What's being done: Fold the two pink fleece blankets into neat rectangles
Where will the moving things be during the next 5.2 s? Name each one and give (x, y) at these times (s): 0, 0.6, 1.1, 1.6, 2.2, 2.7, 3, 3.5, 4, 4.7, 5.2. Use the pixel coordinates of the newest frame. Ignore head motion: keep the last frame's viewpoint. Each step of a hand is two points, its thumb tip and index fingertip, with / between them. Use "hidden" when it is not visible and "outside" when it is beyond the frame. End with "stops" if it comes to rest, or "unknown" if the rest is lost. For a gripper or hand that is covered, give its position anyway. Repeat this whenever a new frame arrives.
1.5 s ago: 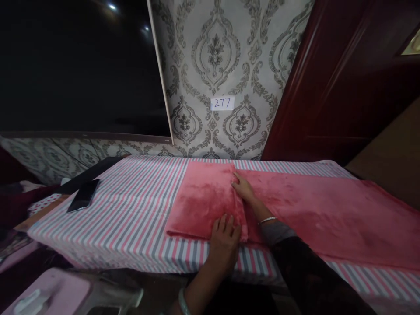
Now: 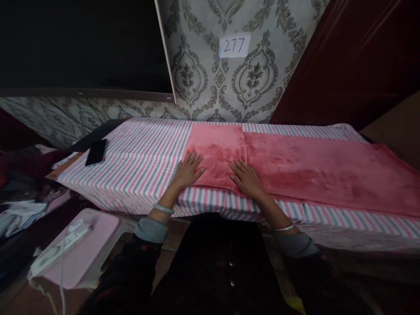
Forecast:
left hand: (203, 169)/(201, 158) (191, 178)/(193, 172) (193, 179)/(194, 171) (195, 170)/(197, 169) (188, 178)/(193, 176) (187, 180)/(192, 177) (204, 183)/(209, 168) (226, 190)/(230, 175) (233, 197)/(243, 180) (234, 198)/(244, 182) (236, 198)/(244, 182)
right hand: (230, 175)/(228, 164) (243, 184)/(243, 172) (246, 178)/(241, 169) (247, 166)/(241, 156) (248, 184)/(241, 180) (248, 186)/(242, 185) (242, 188)/(240, 184) (250, 170)/(245, 172) (235, 141)/(236, 131) (226, 138)/(231, 128) (227, 144)/(231, 138)

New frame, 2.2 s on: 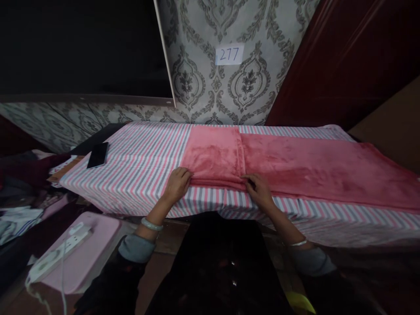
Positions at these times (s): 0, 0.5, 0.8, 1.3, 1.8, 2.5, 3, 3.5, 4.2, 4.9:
pink fleece blanket: (282, 165) (283, 165) (282, 163) (283, 162) (278, 163) (274, 162) (277, 163) (282, 164) stops
left hand: (189, 178)/(193, 176) (188, 180)/(192, 177) (204, 182)/(209, 167) (225, 189)/(228, 174) (232, 195)/(241, 178) (233, 196)/(242, 180) (235, 196)/(242, 180) (207, 165)/(204, 152) (217, 158)/(218, 148) (195, 153)/(193, 145)
right hand: (245, 182)/(239, 179) (246, 184)/(240, 183) (241, 186)/(238, 182) (248, 168)/(242, 171) (233, 143)/(233, 133) (224, 140)/(228, 130) (225, 146)/(228, 139) (220, 155)/(225, 147) (219, 160)/(225, 151) (220, 160)/(226, 151)

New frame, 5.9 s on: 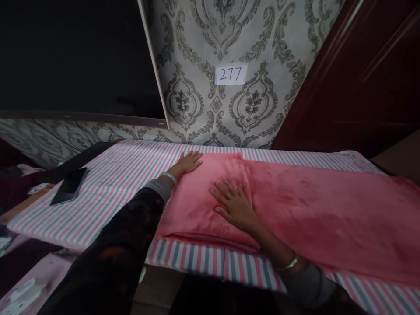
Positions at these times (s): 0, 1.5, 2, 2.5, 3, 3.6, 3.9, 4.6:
pink fleece blanket: (294, 206) (289, 207) (299, 207) (304, 211) (308, 220) (307, 217) stops
left hand: (202, 161)/(201, 154) (198, 162)/(197, 155) (217, 203)/(216, 183) (185, 200)/(186, 185) (208, 226)/(211, 219) (225, 227)/(228, 210) (222, 227)/(226, 210) (219, 229)/(223, 214)
right hand: (215, 208)/(210, 191) (222, 167)/(225, 159) (219, 191)/(221, 176) (218, 196)/(221, 181) (243, 232)/(228, 216) (231, 229)/(233, 209) stops

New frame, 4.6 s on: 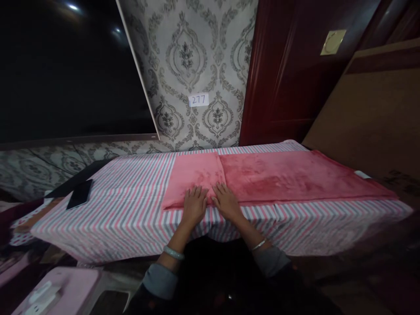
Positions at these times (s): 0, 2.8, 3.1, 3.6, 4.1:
left hand: (205, 198)/(207, 190) (178, 174)/(176, 175) (183, 179)/(177, 169) (182, 187)/(178, 179) unknown
right hand: (213, 197)/(213, 187) (218, 173)/(219, 163) (214, 176)/(215, 167) (213, 184)/(212, 176) (200, 205)/(194, 188)

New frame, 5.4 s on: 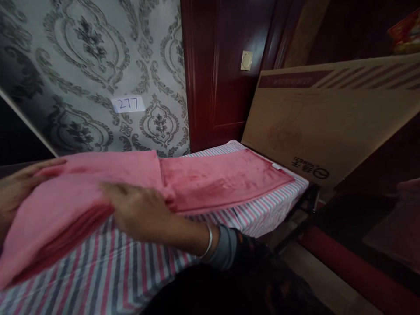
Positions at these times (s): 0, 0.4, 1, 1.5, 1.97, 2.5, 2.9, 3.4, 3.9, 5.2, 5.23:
pink fleece blanket: (187, 184) (184, 209) (195, 206) (195, 206) (193, 207) (194, 209) (192, 210) (186, 206) (190, 201) (183, 200) (183, 200)
right hand: (118, 205)/(100, 187) (103, 291)/(94, 271) (144, 216)/(143, 197) (145, 216)/(144, 197) (147, 223)/(148, 205) (152, 233)/(147, 216) (144, 278)/(136, 255) (150, 271)/(141, 247) (245, 186)/(242, 177) (267, 175)/(262, 174) (267, 174)/(263, 173)

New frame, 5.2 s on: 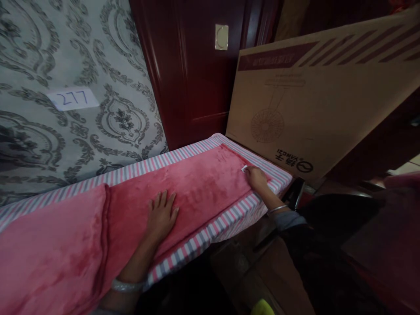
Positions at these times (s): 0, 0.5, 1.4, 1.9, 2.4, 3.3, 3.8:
pink fleece blanket: (151, 210) (155, 216) (135, 224) (127, 231) (123, 233) (120, 241) (122, 237)
left hand: (175, 207)/(173, 195) (175, 207)/(174, 195) (177, 209)/(176, 197) (177, 191)/(177, 184) (181, 178)/(174, 168) (149, 186)/(149, 176) (142, 189)/(142, 178)
right hand: (248, 172)/(244, 171) (245, 171)/(253, 167) (196, 198)/(193, 191) (196, 206)/(194, 203) (209, 216)/(204, 212) (166, 245)/(150, 236) (158, 251)/(143, 245)

